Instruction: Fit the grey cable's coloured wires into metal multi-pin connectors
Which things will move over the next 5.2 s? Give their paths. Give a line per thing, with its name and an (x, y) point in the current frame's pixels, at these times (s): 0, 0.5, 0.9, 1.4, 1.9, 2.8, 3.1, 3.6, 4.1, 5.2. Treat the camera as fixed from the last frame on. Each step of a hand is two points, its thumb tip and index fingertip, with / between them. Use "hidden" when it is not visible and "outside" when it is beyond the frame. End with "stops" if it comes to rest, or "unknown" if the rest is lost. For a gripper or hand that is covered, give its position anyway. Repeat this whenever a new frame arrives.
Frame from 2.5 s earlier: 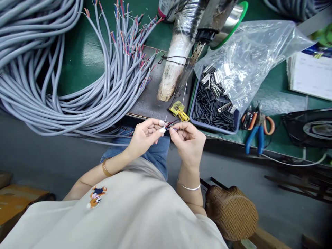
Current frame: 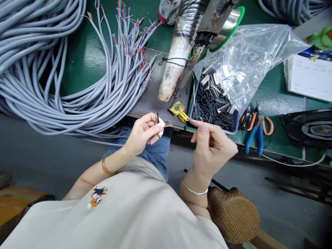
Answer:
grey cable with coloured wires: (158, 125) (160, 127) (160, 127) (160, 133) (159, 128) (142, 134) (167, 134) (162, 121) (159, 121) (162, 122)
metal multi-pin connector: hidden hidden hidden hidden hidden hidden hidden (222, 106) (259, 95) (195, 122)
thin silver solder wire: (195, 100) (185, 97) (185, 97) (186, 98) (187, 98) (196, 108) hidden hidden hidden (194, 96)
left hand: (169, 125)/(158, 127) (171, 126)/(159, 128) (170, 128)/(161, 130) (167, 135)/(168, 137) (166, 130)/(159, 130) (147, 138)/(143, 139) (175, 136)/(184, 138) (171, 124)/(162, 121) (169, 121)/(159, 122) (171, 124)/(164, 125)
right hand: (200, 125)/(188, 121) (171, 126)/(169, 130) (171, 128)/(168, 127) (172, 130)/(169, 133) (193, 129)/(181, 127) (184, 141)/(185, 127) (222, 128)/(225, 134) (221, 108)/(222, 111) (264, 97)/(280, 104) (202, 122)/(211, 127)

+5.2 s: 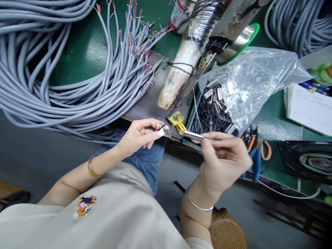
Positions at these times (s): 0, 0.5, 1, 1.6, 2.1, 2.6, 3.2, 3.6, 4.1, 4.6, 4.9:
grey cable with coloured wires: (157, 131) (157, 131) (132, 142) (150, 126) (158, 123) (158, 120) stops
metal multi-pin connector: (193, 136) (172, 132) (195, 134) (177, 130) (172, 123) (173, 121) (174, 121) (174, 122) (173, 124) (172, 121) (173, 120)
thin silver solder wire: (196, 107) (181, 113) (193, 111) (183, 112) hidden hidden hidden hidden hidden hidden hidden
left hand: (166, 134)/(159, 134) (166, 134)/(161, 134) (139, 146)/(134, 151) (158, 128)/(150, 128) (171, 124)/(160, 126) (169, 121)/(160, 124) (173, 119)/(161, 123) (173, 121)/(162, 123) (168, 125)/(159, 126) (168, 122)/(161, 124) (168, 122)/(162, 123)
right hand: (201, 137)/(210, 145) (174, 140)/(178, 141) (192, 138)/(195, 144) (179, 140)/(181, 138) (172, 135)/(175, 138) (173, 133)/(175, 135) (173, 131)/(175, 132) (174, 132)/(175, 133) (174, 132)/(177, 135) (172, 131)/(175, 133) (172, 129)/(173, 132)

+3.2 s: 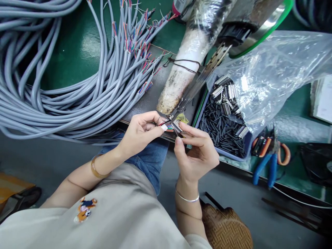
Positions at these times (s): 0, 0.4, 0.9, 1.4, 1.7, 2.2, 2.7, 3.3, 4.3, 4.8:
left hand: (174, 127)/(161, 130) (174, 129)/(161, 130) (168, 132)/(158, 133) (169, 129)/(160, 132) (169, 129)/(162, 130) (173, 129)/(161, 129) (171, 131)/(159, 131) (169, 128)/(159, 130) (168, 131)/(158, 130) (173, 133)/(160, 133)

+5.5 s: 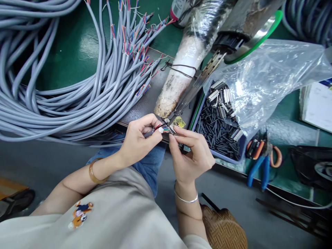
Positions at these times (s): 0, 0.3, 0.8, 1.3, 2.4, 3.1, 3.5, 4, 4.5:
metal multi-pin connector: (170, 127) (171, 126) (172, 130) (169, 134) (170, 129) (169, 130) (166, 129) (168, 127) (166, 126)
thin silver solder wire: hidden hidden (192, 123) (183, 124) hidden hidden hidden hidden hidden
left hand: (167, 132)/(156, 134) (164, 131)/(158, 134) (168, 136)/(158, 135) (165, 142)/(154, 139) (166, 132)/(155, 132) (165, 135)/(154, 133) (165, 136)/(154, 134) (165, 130)/(154, 131) (168, 131)/(155, 131)
right hand: (170, 135)/(172, 139) (170, 134)/(172, 136) (208, 157)/(222, 154) (171, 144)/(173, 146) (170, 139)/(173, 143) (169, 140)/(171, 145) (169, 139)/(169, 142) (170, 135)/(171, 138) (167, 137)/(169, 141)

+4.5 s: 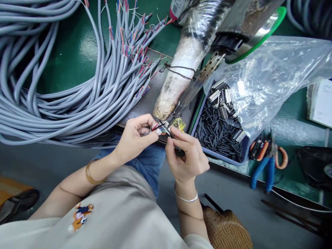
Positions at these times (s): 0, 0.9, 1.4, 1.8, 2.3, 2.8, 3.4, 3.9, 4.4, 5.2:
left hand: (167, 133)/(154, 133) (166, 131)/(154, 132) (167, 136)/(155, 134) (167, 142)/(152, 137) (167, 138)/(154, 136) (165, 133)/(155, 131) (167, 133)/(155, 131) (166, 134)/(155, 133) (166, 132)/(156, 131) (172, 140)/(157, 136)
right hand: (166, 139)/(168, 143) (167, 134)/(169, 136) (179, 146)/(182, 143) (170, 145)/(173, 147) (166, 139)/(167, 142) (168, 137)/(169, 141) (167, 137)/(169, 142) (168, 135)/(168, 139) (167, 134)/(168, 137) (169, 139)/(172, 142)

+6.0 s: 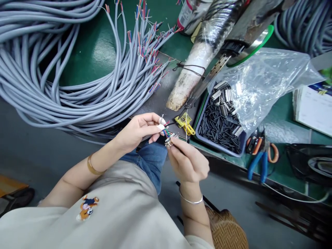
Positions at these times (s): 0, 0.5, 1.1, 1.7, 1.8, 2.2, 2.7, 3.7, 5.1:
grey cable with coloured wires: (160, 129) (163, 140) (170, 142) (162, 134) (162, 132) (161, 135) (161, 132) (161, 133) (158, 128)
metal multi-pin connector: (171, 140) (177, 150) (178, 144) (180, 138) (182, 137) (178, 134) (176, 130) (176, 128) (174, 122)
thin silver solder wire: (186, 123) (196, 114) (197, 114) (199, 114) (203, 121) (192, 117) (187, 118) hidden (189, 116)
left hand: (169, 131)/(163, 127) (171, 146)/(167, 139) (170, 147)/(174, 152) (166, 135)/(165, 133) (164, 135)/(163, 132) (167, 137)/(165, 138) (166, 136)/(168, 135) (169, 135)/(168, 137) (168, 128)/(168, 129)
right hand: (167, 144)/(166, 148) (178, 138)/(176, 141) (181, 139)/(175, 136) (200, 141)/(195, 131) (222, 148)/(226, 139) (180, 143)/(181, 145) (177, 142)/(181, 143) (177, 140)/(179, 142) (175, 133)/(177, 137)

